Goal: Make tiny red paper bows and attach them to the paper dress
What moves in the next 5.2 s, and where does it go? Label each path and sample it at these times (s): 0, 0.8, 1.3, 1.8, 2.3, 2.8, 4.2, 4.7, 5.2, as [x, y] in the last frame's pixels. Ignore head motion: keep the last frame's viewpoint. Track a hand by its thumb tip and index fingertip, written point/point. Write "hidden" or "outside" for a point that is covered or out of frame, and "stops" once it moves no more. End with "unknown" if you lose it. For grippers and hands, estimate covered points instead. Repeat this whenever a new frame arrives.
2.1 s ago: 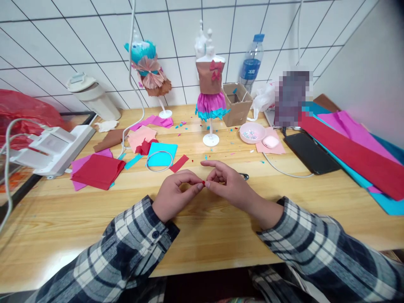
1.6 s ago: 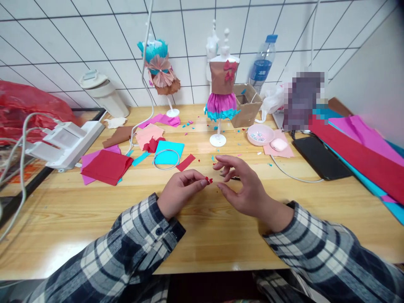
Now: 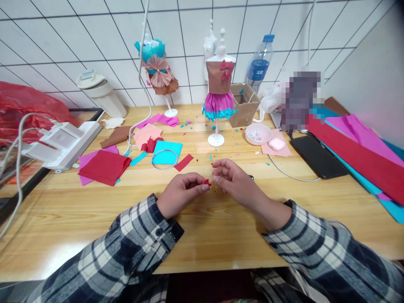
tiny red paper bow: [206, 182] [208, 184] [207, 182] [206, 179] [207, 180] [207, 188] [205, 179] [207, 172] [231, 93]
left hand: [213, 188]/[207, 190] [211, 188]/[208, 190] [210, 187]/[208, 189] [209, 183]/[207, 184] [209, 183]/[207, 187] [207, 186]/[205, 188] [204, 180]/[202, 184] [203, 174]/[203, 171] [218, 140]/[212, 128]
right hand: [213, 179]/[213, 169] [210, 182]/[209, 179] [208, 182]/[211, 183] [209, 181]/[210, 182] [210, 182]/[211, 184] [211, 189]/[210, 191] [210, 182]/[207, 181] [211, 172]/[212, 175] [234, 94]/[230, 96]

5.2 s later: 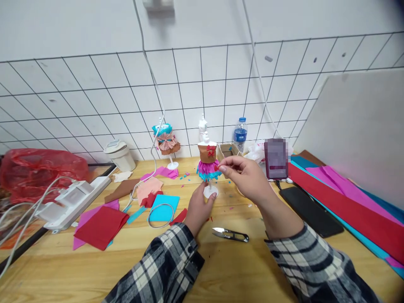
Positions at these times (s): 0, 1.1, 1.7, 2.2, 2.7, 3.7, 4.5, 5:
tiny red paper bow: [217, 167] [216, 160] [215, 160] [214, 160] [215, 160] [212, 156] [218, 157] [219, 158]
left hand: [214, 194]/[209, 182] [213, 191]/[217, 186] [214, 191]/[217, 187] [214, 191]/[217, 187] [214, 191]/[217, 188] [212, 190]/[215, 186] [211, 189]/[211, 193] [211, 189]/[212, 191]
right hand: [219, 169]/[217, 168] [218, 160]/[217, 160] [218, 160]/[217, 161] [217, 160]/[217, 161] [217, 160]/[218, 161] [219, 159]/[216, 160] [219, 158]/[224, 166] [220, 159]/[225, 166]

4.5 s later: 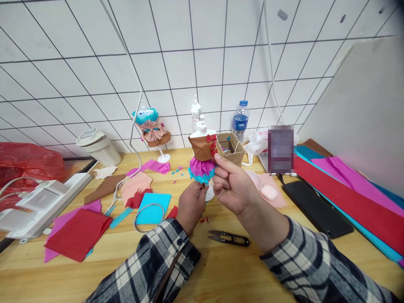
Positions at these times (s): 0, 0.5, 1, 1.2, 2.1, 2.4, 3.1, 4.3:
tiny red paper bow: [213, 152] [215, 153] [209, 150] [212, 152] [220, 154] [216, 155] [204, 153] [200, 155]
right hand: [214, 153]/[220, 164] [216, 154]/[222, 163] [215, 155]/[212, 160] [216, 154]/[213, 158] [217, 155]/[222, 163] [216, 154]/[218, 165] [213, 163]/[220, 173] [221, 189]/[219, 187]

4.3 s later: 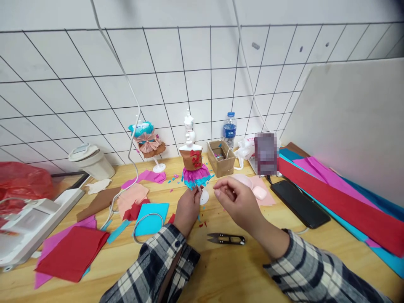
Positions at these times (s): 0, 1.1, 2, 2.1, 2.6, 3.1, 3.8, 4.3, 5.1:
small red paper strip: [171, 220] [171, 220] [190, 250] [192, 253] [188, 255] stops
thin white tape roll: [148, 227] [148, 227] [148, 227] [148, 227] [155, 222] [178, 237] [179, 242] [182, 245] [149, 221]
black thread snips: [227, 239] [224, 229] [225, 226] [225, 227] [223, 230] [230, 244] stops
small piece of double-sided tape: hidden hidden hidden hidden hidden hidden hidden [199, 253] [197, 262]
left hand: [200, 191]/[203, 190] [160, 231]/[163, 224] [193, 259]/[193, 254] [186, 252]/[189, 243] [153, 234]/[153, 233] [182, 258]/[184, 255] [187, 260]/[189, 257] [189, 259]/[192, 259] [157, 229]/[155, 219]
right hand: [216, 193]/[215, 191] [228, 221]/[227, 224] [228, 220]/[226, 221] [228, 221]/[225, 221] [226, 220]/[223, 215] [189, 266]/[190, 247] [196, 255]/[193, 243] [204, 252]/[202, 254] [202, 256]/[205, 256]

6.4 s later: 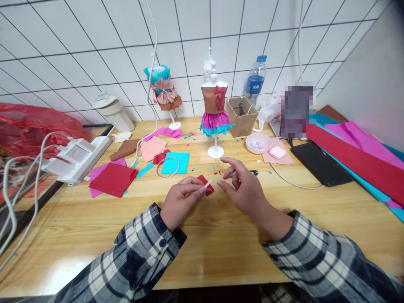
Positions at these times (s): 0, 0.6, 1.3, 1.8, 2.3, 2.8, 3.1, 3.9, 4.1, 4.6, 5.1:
small piece of double-sided tape: [208, 183] [211, 178] [208, 188] [204, 188] [207, 190] [208, 194] [209, 191] [207, 190] [211, 191] [218, 192] [216, 188]
white tape backing strip: hidden hidden hidden hidden hidden hidden hidden hidden [211, 188] [217, 178] [259, 118]
left hand: [208, 189]/[213, 191] [208, 199]/[216, 184] [208, 192]/[211, 192] [204, 191]/[212, 191] [208, 193]/[213, 196] [207, 195]/[213, 199] [210, 196]/[215, 196] [208, 194]/[215, 195] [206, 195]/[213, 196] [206, 201]/[214, 204] [204, 199]/[213, 202]
right hand: [219, 184]/[216, 171] [216, 188]/[212, 188] [211, 190]/[208, 191] [212, 194]/[204, 188] [213, 193]/[209, 192] [211, 191]/[210, 193] [212, 192]/[210, 193] [211, 194]/[209, 193] [215, 189]/[216, 191] [219, 182]/[221, 182] [255, 124]/[259, 123]

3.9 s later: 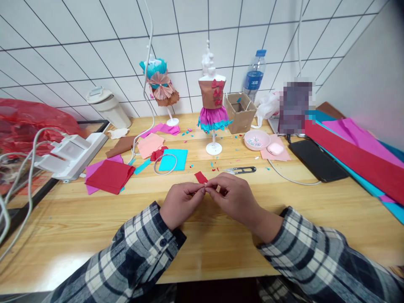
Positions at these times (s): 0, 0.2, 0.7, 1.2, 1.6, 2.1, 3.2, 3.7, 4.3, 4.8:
small piece of double-sided tape: [205, 186] [209, 188] [215, 188] [214, 184] [212, 183] [206, 171] [205, 189] [203, 184] [207, 188] [209, 186]
white tape backing strip: hidden [209, 184] [215, 174] [258, 113] [246, 102] hidden hidden hidden hidden hidden
left hand: [205, 191]/[213, 191] [204, 192]/[211, 192] [204, 197]/[212, 200] [202, 196]/[211, 198] [202, 194]/[210, 196] [199, 191]/[205, 196] [203, 189]/[200, 199] [201, 182]/[197, 200] [205, 186]/[204, 198] [201, 188]/[203, 177]
right hand: [209, 190]/[207, 189] [212, 185]/[213, 187] [217, 179]/[219, 179] [253, 120]/[257, 119] [250, 99]/[248, 96] [236, 144]/[230, 139] [214, 195]/[212, 194] [220, 185]/[213, 183] [212, 186]/[211, 189] [216, 183]/[216, 188]

